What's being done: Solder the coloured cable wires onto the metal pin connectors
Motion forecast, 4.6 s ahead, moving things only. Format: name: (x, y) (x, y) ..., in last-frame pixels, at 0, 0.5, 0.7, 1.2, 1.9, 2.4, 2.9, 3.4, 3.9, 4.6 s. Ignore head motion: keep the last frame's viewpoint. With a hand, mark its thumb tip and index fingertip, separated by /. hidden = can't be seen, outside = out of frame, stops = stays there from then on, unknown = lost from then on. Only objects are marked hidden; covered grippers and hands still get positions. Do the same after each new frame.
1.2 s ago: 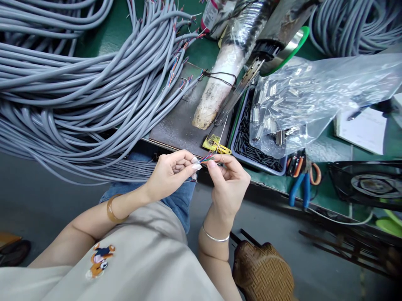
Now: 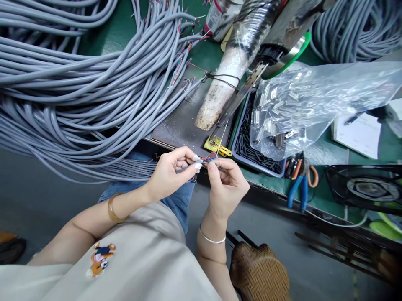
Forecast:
thin silver solder wire: (219, 149) (222, 150) (219, 150) (223, 152) (218, 149) (220, 150) (225, 156) (227, 155) (216, 151) (221, 150)
left hand: (204, 167)/(197, 164) (202, 167)/(199, 168) (204, 168)/(202, 168) (202, 172)/(203, 173) (210, 169)/(206, 165) (216, 174)/(202, 167) (207, 171)/(201, 171) (213, 164)/(198, 164) (205, 172)/(202, 172) (211, 165)/(194, 165)
right hand: (209, 162)/(207, 166) (209, 162)/(208, 166) (210, 163)/(209, 166) (211, 166)/(211, 168) (207, 165)/(208, 167) (208, 165)/(208, 169) (215, 171)/(210, 162) (212, 169)/(213, 162) (206, 164)/(202, 166) (206, 163)/(204, 160)

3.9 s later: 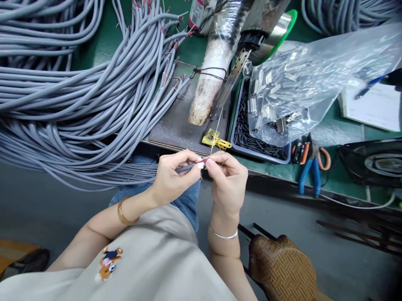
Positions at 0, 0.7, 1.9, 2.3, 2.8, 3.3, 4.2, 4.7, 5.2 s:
grey cable with coloured wires: (197, 163) (195, 158) (229, 181) (176, 160) (200, 165) (188, 152) (195, 152) (197, 152) (160, 162)
metal pin connector: hidden hidden hidden hidden hidden (273, 128) (263, 164) (230, 149) (215, 156)
thin silver solder wire: (212, 145) (217, 144) (278, 163) (249, 151) hidden hidden (271, 140) (224, 157) (205, 169)
left hand: (204, 167)/(201, 168) (207, 160)/(193, 162) (222, 184)/(227, 195) (181, 160)/(172, 163) (205, 172)/(195, 173) (198, 156)/(187, 156) (205, 156)/(195, 154) (207, 156)/(195, 156) (162, 160)/(158, 160)
right hand: (204, 159)/(201, 162) (204, 158)/(201, 156) (276, 195)/(275, 180) (269, 165)/(264, 148) (301, 133)/(296, 137) (272, 128)/(278, 129) (263, 169)/(280, 182) (228, 163)/(228, 161) (210, 178)/(212, 177)

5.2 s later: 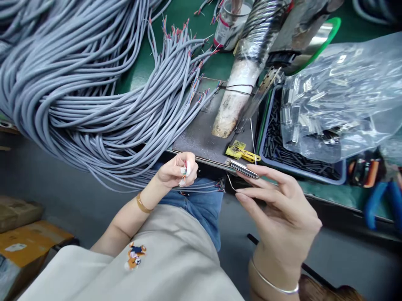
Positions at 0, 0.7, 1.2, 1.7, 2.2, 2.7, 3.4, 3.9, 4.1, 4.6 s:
grey cable with coloured wires: (184, 171) (210, 169) (214, 172) (218, 163) (220, 154) (222, 152) (224, 150) (223, 150) (223, 150) (222, 153)
metal pin connector: (242, 170) (226, 170) (232, 166) (242, 165) (232, 153) (236, 152) (236, 150) (235, 148) stops
thin silver solder wire: (231, 182) (251, 159) (258, 158) (246, 171) (237, 161) (238, 158) stops
left hand: (187, 170)/(181, 169) (218, 170)/(207, 169) (227, 172)/(217, 172) (232, 168)/(218, 167) (226, 157)/(219, 159) (229, 154)/(221, 157) (231, 152)/(223, 155) (230, 152)/(221, 154) (230, 152)/(221, 154) (229, 156)/(221, 157)
right hand: (236, 192)/(239, 192) (219, 193)/(215, 192) (227, 186)/(224, 186) (248, 178)/(253, 180) (238, 168)/(242, 172) (239, 166)/(242, 167) (239, 162)/(242, 163) (238, 162)/(241, 162) (237, 160)/(239, 160) (237, 164)/(240, 166)

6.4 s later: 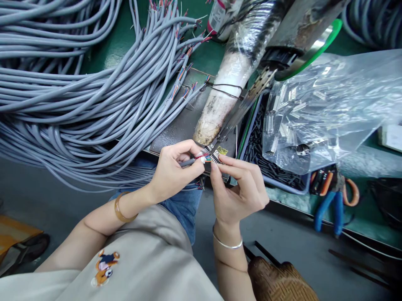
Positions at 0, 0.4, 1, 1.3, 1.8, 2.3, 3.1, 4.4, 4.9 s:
grey cable with coloured wires: (197, 159) (198, 158) (198, 167) (200, 161) (198, 155) (200, 156) (200, 155) stops
metal pin connector: (212, 155) (209, 156) (210, 164) (208, 158) (206, 153) (209, 154) (211, 154) (208, 151) (209, 151)
thin silver solder wire: (212, 159) (212, 165) (216, 173) (214, 167) (212, 163) (215, 163) (215, 163) (212, 158) (212, 157)
left hand: (205, 162)/(201, 164) (204, 163)/(197, 162) (210, 172)/(195, 169) (207, 165)/(195, 164) (210, 157)/(196, 159) (208, 160)/(197, 160) (208, 159)/(198, 159) (210, 157)/(196, 158) (213, 154)/(198, 158)
right hand: (212, 163)/(215, 167) (209, 170)/(210, 173) (216, 177)/(217, 179) (211, 172)/(212, 175) (211, 169)/(211, 173) (212, 170)/(215, 174) (212, 169)/(214, 174) (211, 164)/(211, 169) (210, 162)/(211, 165)

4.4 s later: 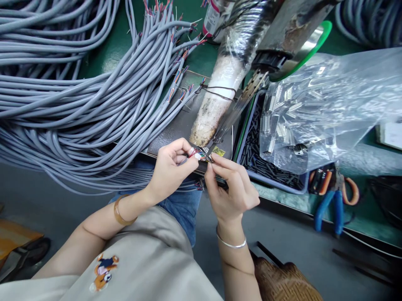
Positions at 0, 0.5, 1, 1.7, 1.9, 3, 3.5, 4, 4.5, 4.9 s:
grey cable with coloured wires: (193, 155) (194, 154) (194, 157) (194, 165) (196, 164) (194, 157) (194, 160) (192, 162) (194, 154) (193, 155)
thin silver solder wire: (209, 160) (209, 159) (207, 162) hidden hidden (207, 157) (209, 162) (253, 168) (210, 160) (210, 162)
left hand: (206, 159)/(192, 160) (209, 156)/(194, 160) (206, 157)/(192, 161) (208, 173)/(195, 171) (206, 167)/(197, 169) (217, 159)/(198, 162) (210, 165)/(198, 164) (207, 170)/(192, 166) (212, 159)/(193, 158) (209, 160)/(192, 160)
right hand: (208, 166)/(208, 170) (207, 163)/(207, 166) (205, 167)/(204, 171) (207, 170)/(208, 172) (207, 169)/(208, 170) (207, 162)/(208, 162) (207, 167)/(207, 171) (237, 197)/(260, 189) (209, 166)/(211, 168) (208, 168)/(211, 172)

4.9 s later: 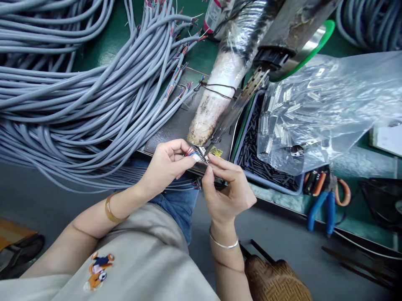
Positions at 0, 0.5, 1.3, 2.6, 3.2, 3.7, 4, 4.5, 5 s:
grey cable with coloured wires: (190, 154) (191, 152) (192, 156) (184, 184) (187, 184) (190, 177) (191, 182) stops
metal pin connector: (202, 154) (204, 153) (206, 154) (198, 185) (204, 184) (204, 177) (203, 173) stops
thin silver solder wire: (207, 161) (207, 159) (208, 161) (258, 204) (223, 161) (214, 163) (216, 158) stops
left hand: (206, 160)/(189, 159) (208, 158)/(190, 158) (212, 164)/(195, 160) (200, 199)/(187, 189) (203, 194)/(197, 190) (200, 183)/(192, 177) (200, 190)/(195, 186) (188, 190)/(197, 180) (187, 190)/(196, 182)
right hand: (205, 168)/(208, 172) (206, 165)/(207, 169) (207, 166)/(210, 169) (247, 242)/(262, 242) (207, 179)/(211, 186) (208, 187)/(209, 190) (208, 179)/(212, 183) stops

